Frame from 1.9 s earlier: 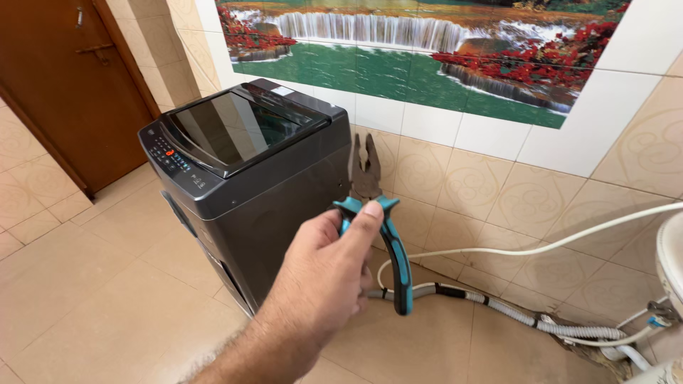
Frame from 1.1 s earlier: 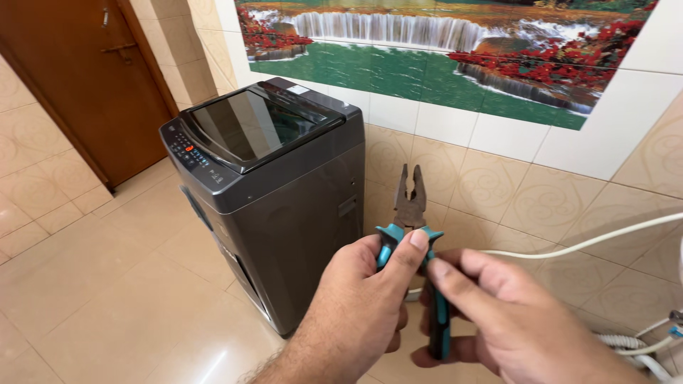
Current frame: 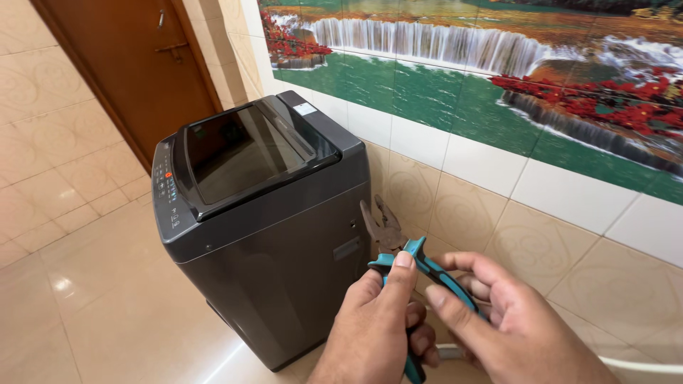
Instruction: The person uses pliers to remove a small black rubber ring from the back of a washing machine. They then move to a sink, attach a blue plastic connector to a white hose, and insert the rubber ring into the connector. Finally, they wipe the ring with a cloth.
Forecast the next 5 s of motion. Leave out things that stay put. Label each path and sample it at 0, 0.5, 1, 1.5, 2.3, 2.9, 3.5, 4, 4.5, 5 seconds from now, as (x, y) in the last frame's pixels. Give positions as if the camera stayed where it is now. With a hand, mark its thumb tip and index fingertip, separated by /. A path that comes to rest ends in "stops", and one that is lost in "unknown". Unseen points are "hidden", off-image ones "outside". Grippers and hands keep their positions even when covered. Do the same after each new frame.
pliers with teal and black handles: (399, 254) (417, 171) (422, 120) (423, 122) (405, 117) (398, 122) (397, 118) (394, 114) (394, 104) (389, 107)
left hand: (405, 249)/(415, 291) (419, 167)/(434, 192) (422, 117)/(435, 134) (426, 114)/(438, 127) (413, 124)/(417, 140) (412, 125)/(408, 140) (415, 136)/(406, 145) (413, 144)/(405, 148) (410, 139)/(403, 142) (408, 129)/(403, 132)
right hand: (439, 300)/(438, 271) (436, 237)/(463, 187) (447, 138)/(458, 137) (453, 120)/(448, 131) (416, 118)/(412, 109) (412, 128)/(400, 124) (409, 119)/(393, 123) (407, 112)/(391, 116) (406, 103)/(402, 106) (406, 104)/(395, 108)

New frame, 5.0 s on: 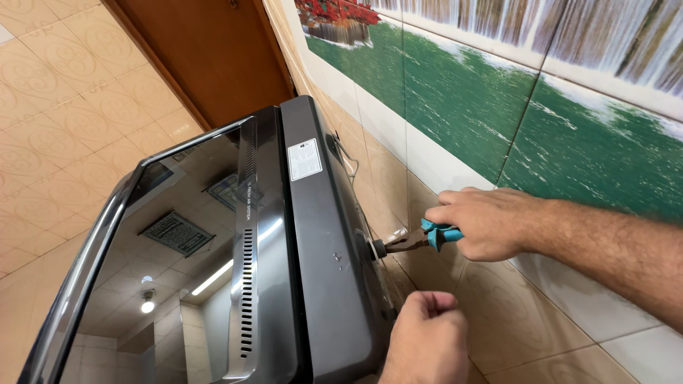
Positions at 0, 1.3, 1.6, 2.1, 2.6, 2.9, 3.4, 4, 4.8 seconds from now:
pliers with teal and black handles: (433, 235) (421, 254) (423, 248) (419, 245) (417, 250) (421, 245) (418, 237) stops
left hand: (453, 316)/(448, 304) (443, 238)/(460, 238) (442, 236)/(448, 243) (438, 231)/(445, 234) (437, 238)/(446, 243) (440, 242)/(447, 250) (448, 229)/(441, 222) (434, 233)/(441, 241) (433, 228)/(441, 237)
right hand: (478, 240)/(450, 237) (417, 236)/(432, 252) (416, 230)/(433, 247) (409, 225)/(427, 243) (407, 224)/(432, 248) (407, 218)/(432, 240) (445, 260)/(423, 229) (462, 274)/(413, 224) (461, 265)/(414, 223)

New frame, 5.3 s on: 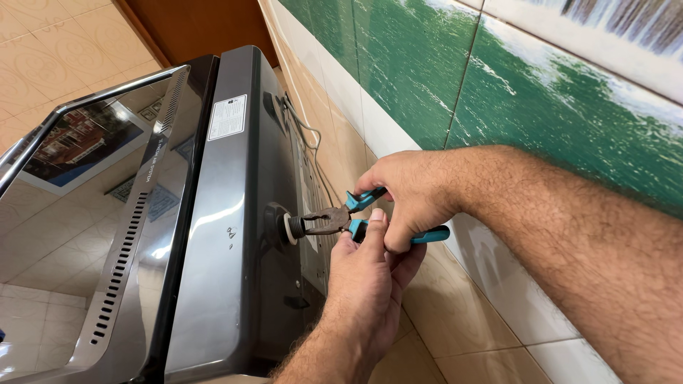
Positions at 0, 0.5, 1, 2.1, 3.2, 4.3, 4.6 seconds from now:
right hand: (400, 247)/(365, 198) (404, 253)/(372, 207) (401, 256)/(372, 205) (380, 251)/(383, 223) (395, 263)/(362, 200) (405, 248)/(364, 205) (395, 231)/(363, 205)

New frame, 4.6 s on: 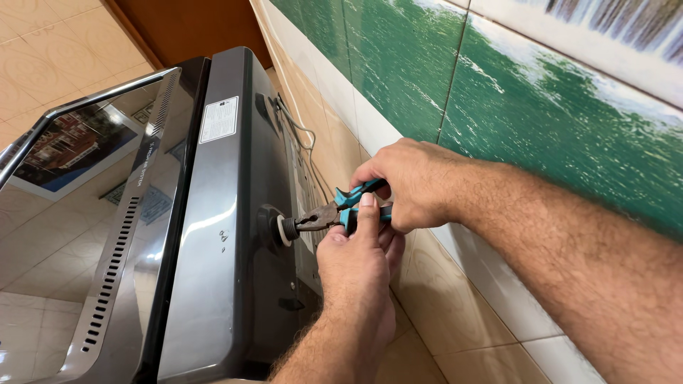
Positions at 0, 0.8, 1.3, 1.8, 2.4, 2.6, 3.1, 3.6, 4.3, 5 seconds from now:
pliers with teal and black handles: (346, 211) (346, 205) (351, 202) (338, 208) (331, 205) (332, 203) (358, 194) (356, 206) (349, 215) (351, 202)
left hand: (362, 193)/(376, 212) (364, 192)/(375, 209) (382, 182)/(387, 207) (366, 173)/(384, 191) (338, 159)/(387, 186) (341, 166)/(373, 190) (375, 168)/(396, 187) (375, 194)/(391, 211) (370, 220)/(386, 228) (373, 209)/(384, 221)
right hand: (389, 220)/(357, 196) (395, 222)/(360, 191) (388, 206)/(379, 193) (389, 232)/(370, 192) (386, 194)/(376, 183) (380, 198)/(369, 185) (393, 207)/(403, 192) (376, 238)/(376, 216) (372, 226)/(370, 213) (369, 216)/(359, 206)

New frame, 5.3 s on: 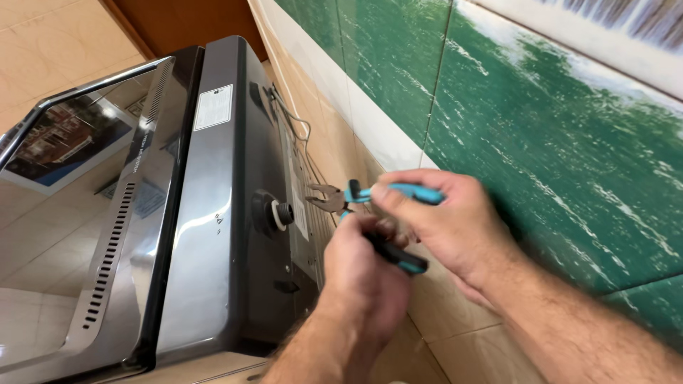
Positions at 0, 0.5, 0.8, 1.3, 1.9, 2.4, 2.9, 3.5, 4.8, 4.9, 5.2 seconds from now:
pliers with teal and black handles: (351, 203) (352, 217) (356, 223) (351, 227) (355, 227) (342, 218) (332, 222) (335, 217) (377, 204) (381, 208) (412, 231)
small black ring with blue rim: hidden hidden hidden hidden hidden hidden hidden hidden (325, 194) (322, 191) (342, 193)
left hand: (372, 214)/(379, 221) (380, 231)/(400, 242) (391, 230)/(382, 229) (390, 223)/(388, 238) (383, 220)/(391, 236) (353, 175)/(386, 188) (345, 182)/(376, 204) (360, 183)/(386, 204) (411, 182)/(421, 225) (413, 186)/(423, 229) (376, 228)/(350, 228)
right hand: (379, 195)/(376, 188) (404, 161)/(387, 193) (402, 170)/(385, 197) (388, 184)/(378, 199) (388, 184)/(375, 196) (384, 171)/(370, 187) (378, 167)/(362, 190) (371, 177)/(365, 193) (431, 182)/(427, 203) (447, 195)/(435, 206) (482, 229)/(461, 237)

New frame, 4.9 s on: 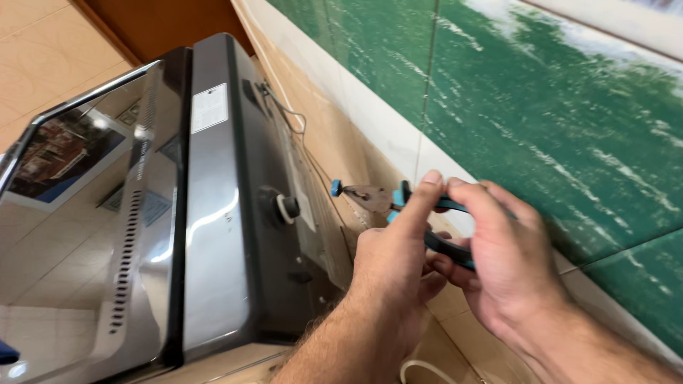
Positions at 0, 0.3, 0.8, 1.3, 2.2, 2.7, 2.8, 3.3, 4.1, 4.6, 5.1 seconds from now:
pliers with teal and black handles: (396, 203) (426, 226) (493, 290) (472, 376) outside hidden hidden hidden hidden hidden hidden
small black ring with blue rim: (336, 188) (353, 189) (405, 213) (396, 252) outside hidden hidden hidden hidden hidden hidden
left hand: (432, 179)/(440, 223) (400, 222)/(363, 225) (395, 265)/(384, 212) (348, 305)/(378, 259) outside unknown
right hand: (462, 188)/(449, 199) (498, 220)/(476, 229) (577, 276)/(523, 289) outside/(527, 380) outside unknown

